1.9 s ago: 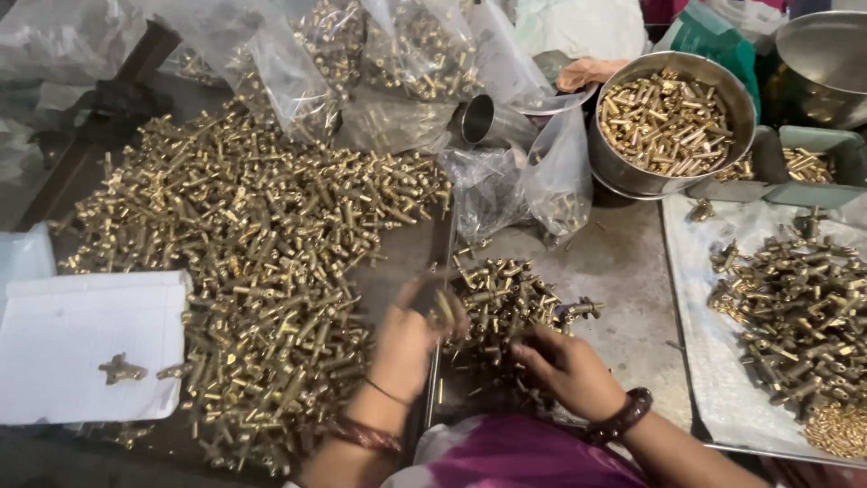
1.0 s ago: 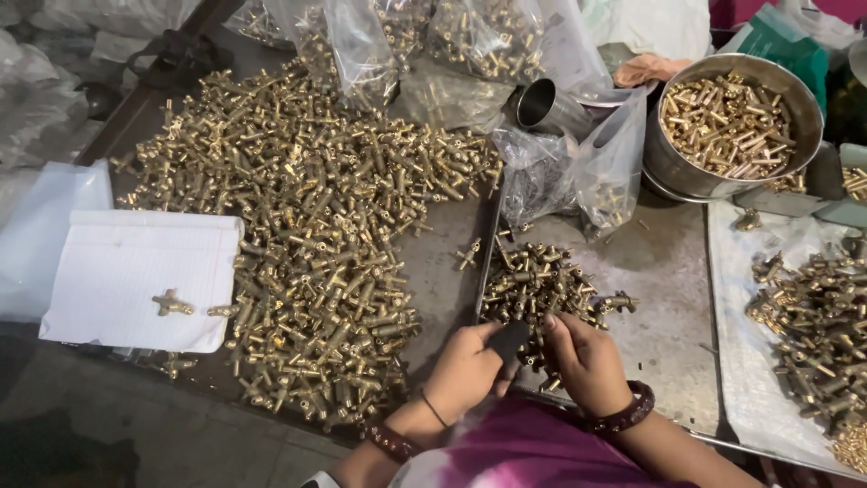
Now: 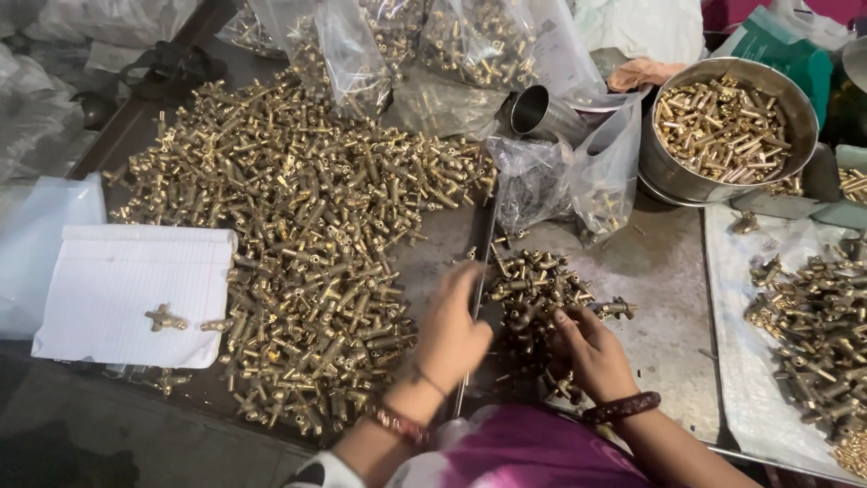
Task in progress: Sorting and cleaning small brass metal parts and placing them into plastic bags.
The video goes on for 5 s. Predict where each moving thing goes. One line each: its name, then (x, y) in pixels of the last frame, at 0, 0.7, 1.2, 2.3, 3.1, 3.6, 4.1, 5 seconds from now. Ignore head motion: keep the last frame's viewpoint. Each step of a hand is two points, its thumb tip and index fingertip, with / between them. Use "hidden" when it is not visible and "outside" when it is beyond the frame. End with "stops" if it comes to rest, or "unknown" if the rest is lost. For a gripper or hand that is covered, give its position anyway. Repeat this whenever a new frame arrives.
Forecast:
brass cross-shaped fitting: (467, 259) (489, 302) (541, 333) (538, 345) (538, 327) hidden hidden hidden
brass cross-shaped fitting: hidden hidden hidden hidden hidden hidden (442, 285) (537, 352)
left hand: (481, 319)/(484, 264) (481, 296)/(494, 277) (514, 354)/(531, 326) (518, 344)/(533, 332) (414, 321)/(423, 279) (391, 291)/(394, 288) (425, 269)/(445, 271) (516, 359)/(530, 342)
right hand: (561, 317)/(556, 315) (545, 333)/(531, 349) (556, 326)/(548, 359) (555, 343)/(553, 346) (558, 338)/(548, 329) (542, 347)/(533, 340) (549, 348)/(540, 342) (554, 346)/(540, 356)

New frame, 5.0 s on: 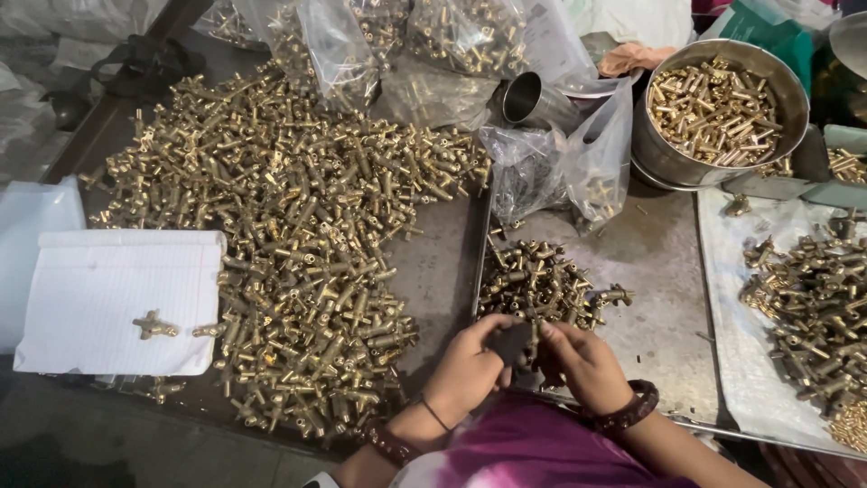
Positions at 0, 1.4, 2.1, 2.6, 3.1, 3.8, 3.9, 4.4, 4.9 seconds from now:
brass cross-shaped fitting: (532, 339) (535, 303) hidden hidden hidden hidden hidden hidden hidden
brass cross-shaped fitting: hidden hidden hidden (527, 337) (538, 333) (549, 329) (551, 331) (530, 314) hidden
left hand: (512, 346)/(526, 329) (422, 304)/(422, 261) (437, 251)/(456, 232) (513, 323)/(522, 305) (500, 359)/(527, 318) (518, 348)/(540, 327) (520, 349)/(541, 323) (507, 346)/(528, 293) (273, 248)/(272, 223)
right hand: (549, 332)/(536, 343) (557, 319)/(551, 303) (547, 324)/(539, 322) (529, 352)/(529, 365) (560, 324)/(545, 344) (565, 336)/(566, 345) (566, 332)/(563, 346) (578, 313)/(565, 337) (571, 320)/(559, 324)

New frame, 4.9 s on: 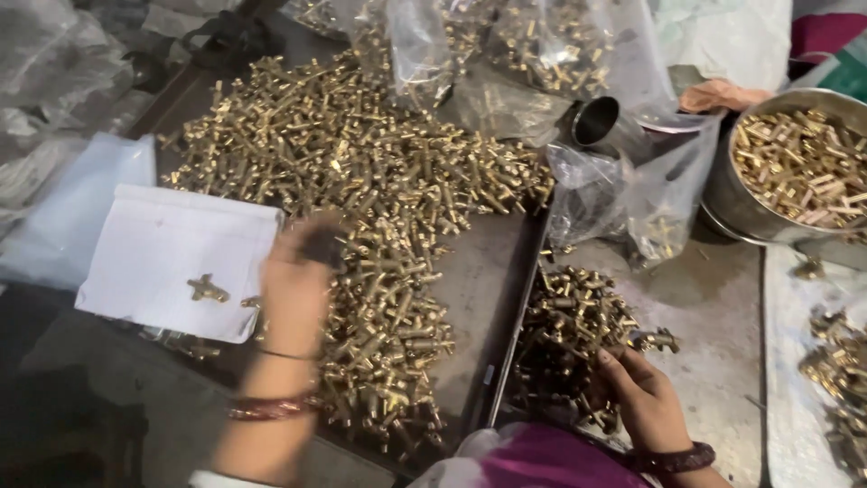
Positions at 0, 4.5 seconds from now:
left hand: (329, 241)/(332, 216) (529, 332)/(525, 298)
right hand: (607, 357)/(594, 359) (692, 345)/(695, 309)

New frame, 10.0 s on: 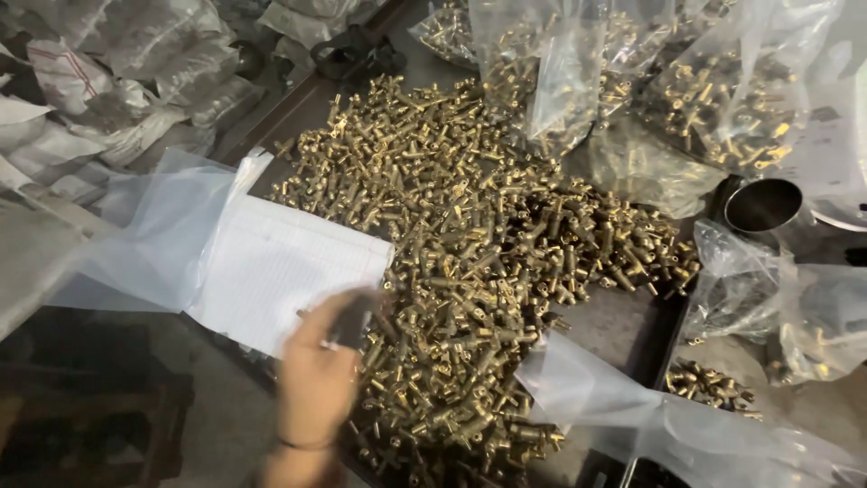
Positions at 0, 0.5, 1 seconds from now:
clear empty plastic bag: hidden (790, 482) (771, 420)
left hand: (355, 328)/(371, 290) outside outside/(732, 484)

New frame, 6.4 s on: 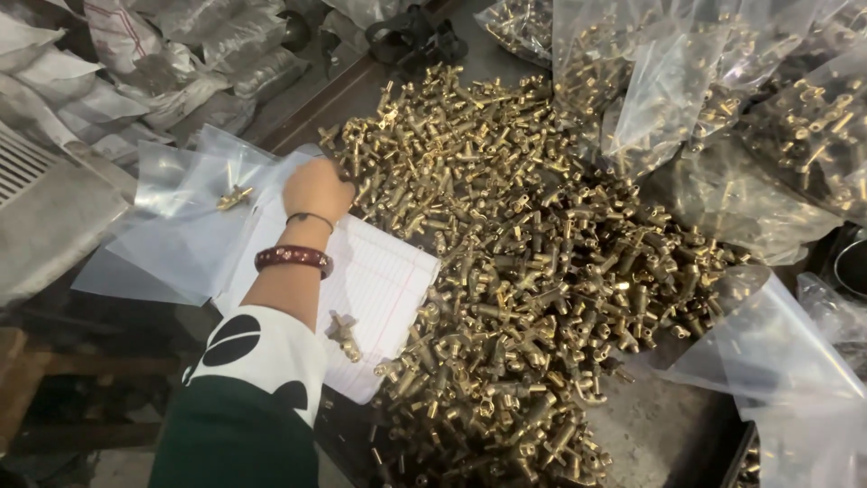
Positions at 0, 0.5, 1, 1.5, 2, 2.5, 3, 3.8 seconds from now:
clear empty plastic bag: hidden hidden (806, 468) outside outside outside outside (695, 464)
left hand: (348, 191)/(341, 183) (346, 199)/(346, 178) outside/(727, 456) outside outside outside outside outside

